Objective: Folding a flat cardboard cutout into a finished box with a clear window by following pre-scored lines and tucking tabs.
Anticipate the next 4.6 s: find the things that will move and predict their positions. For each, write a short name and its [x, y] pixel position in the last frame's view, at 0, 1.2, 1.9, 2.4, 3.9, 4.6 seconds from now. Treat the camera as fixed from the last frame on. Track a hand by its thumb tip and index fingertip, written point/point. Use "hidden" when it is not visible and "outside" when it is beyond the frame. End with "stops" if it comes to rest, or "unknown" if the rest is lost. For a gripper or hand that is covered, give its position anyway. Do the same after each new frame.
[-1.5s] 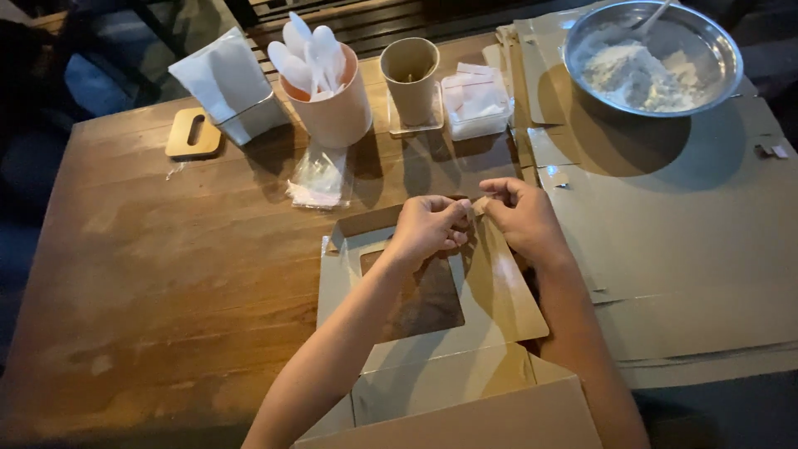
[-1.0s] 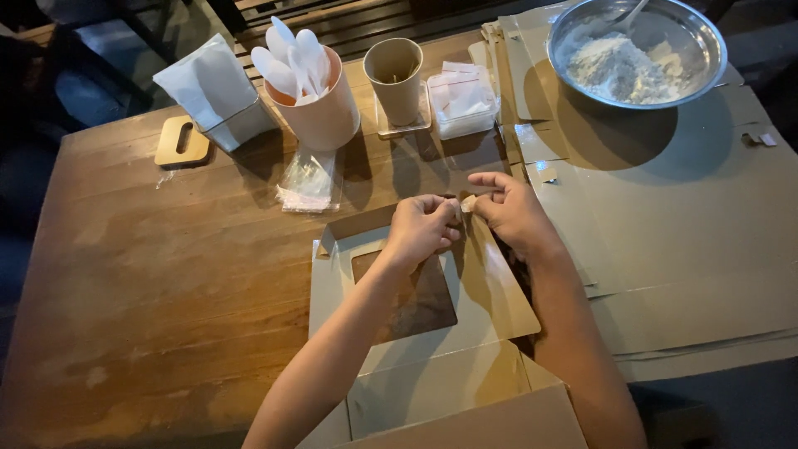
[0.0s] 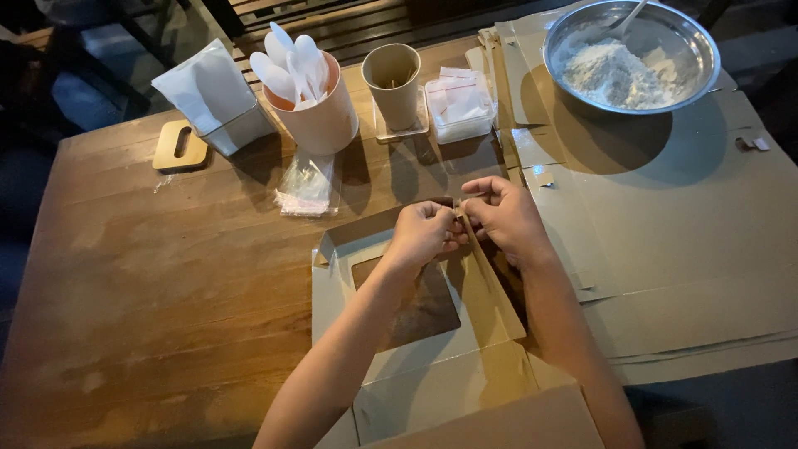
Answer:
brown cardboard box with window: [436, 347] [434, 348] [431, 352] [428, 357] [417, 356] [413, 355]
left hand: [450, 215]/[455, 220] [454, 230]/[455, 227] [317, 232]/[330, 235] [339, 248]/[326, 244] [326, 253]/[325, 241] [323, 247]/[322, 237]
right hand: [466, 203]/[466, 187] [460, 207]/[465, 216] [467, 218]/[472, 226] [378, 242]/[364, 228] [326, 255]/[319, 245] [330, 251]/[322, 239]

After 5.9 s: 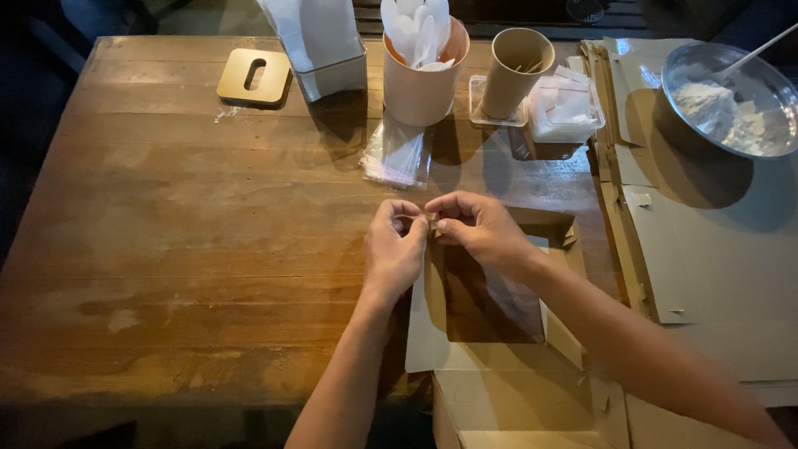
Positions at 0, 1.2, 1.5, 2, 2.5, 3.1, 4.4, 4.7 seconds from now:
left hand: [421, 220]/[417, 214] [441, 218]/[430, 215] [436, 222]/[430, 220] [430, 221]/[431, 217] [435, 216]/[435, 209] [441, 218]/[432, 222] [439, 225]/[426, 233] [427, 228]/[420, 235]
right hand: [438, 224]/[424, 208] [437, 220]/[438, 196] [441, 230]/[444, 230] [437, 231]/[437, 235] [437, 225]/[436, 232] [440, 225]/[437, 234] [441, 232]/[433, 233] [434, 232]/[428, 235]

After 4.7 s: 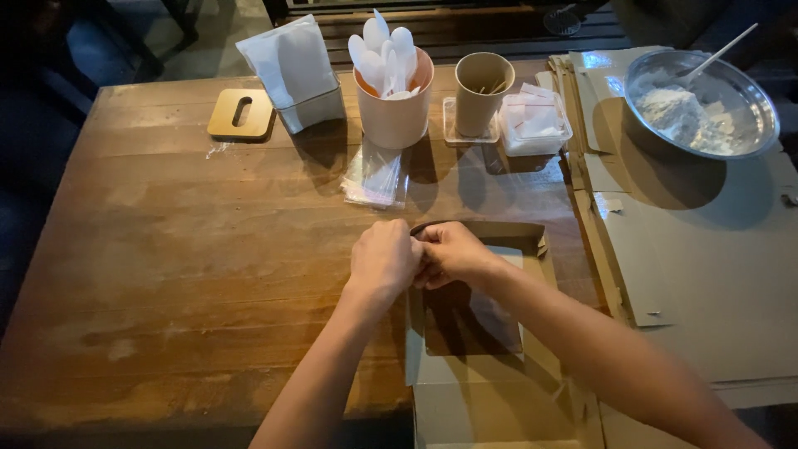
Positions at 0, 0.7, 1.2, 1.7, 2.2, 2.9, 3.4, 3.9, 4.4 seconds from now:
brown cardboard box with window: [489, 358] [491, 358] [495, 339] [502, 331] [499, 336] [498, 333] stops
left hand: [407, 246]/[401, 253] [404, 249]/[401, 253] [396, 228]/[391, 243] [400, 224]/[397, 244] [398, 226]/[392, 239] [387, 256]/[389, 249] [399, 216]/[392, 241] [374, 262]/[387, 244] [402, 223]/[393, 239]
right hand: [414, 249]/[409, 252] [531, 222]/[559, 208] [541, 228]/[553, 250] [541, 214]/[545, 235] [538, 214]/[536, 228] stops

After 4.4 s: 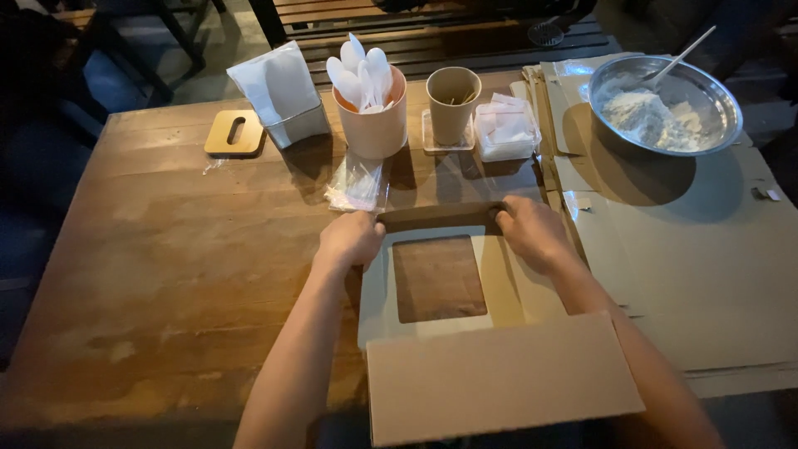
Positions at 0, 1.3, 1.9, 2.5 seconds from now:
brown cardboard box with window: [469, 324] [467, 272] [449, 303] [187, 259]
left hand: [378, 227]/[372, 243] [371, 261]/[374, 253] [349, 257]/[364, 236] [133, 281]/[148, 309]
right hand: [503, 212]/[503, 229] [499, 217]/[496, 222] [487, 252]/[489, 254] [431, 278]/[426, 251]

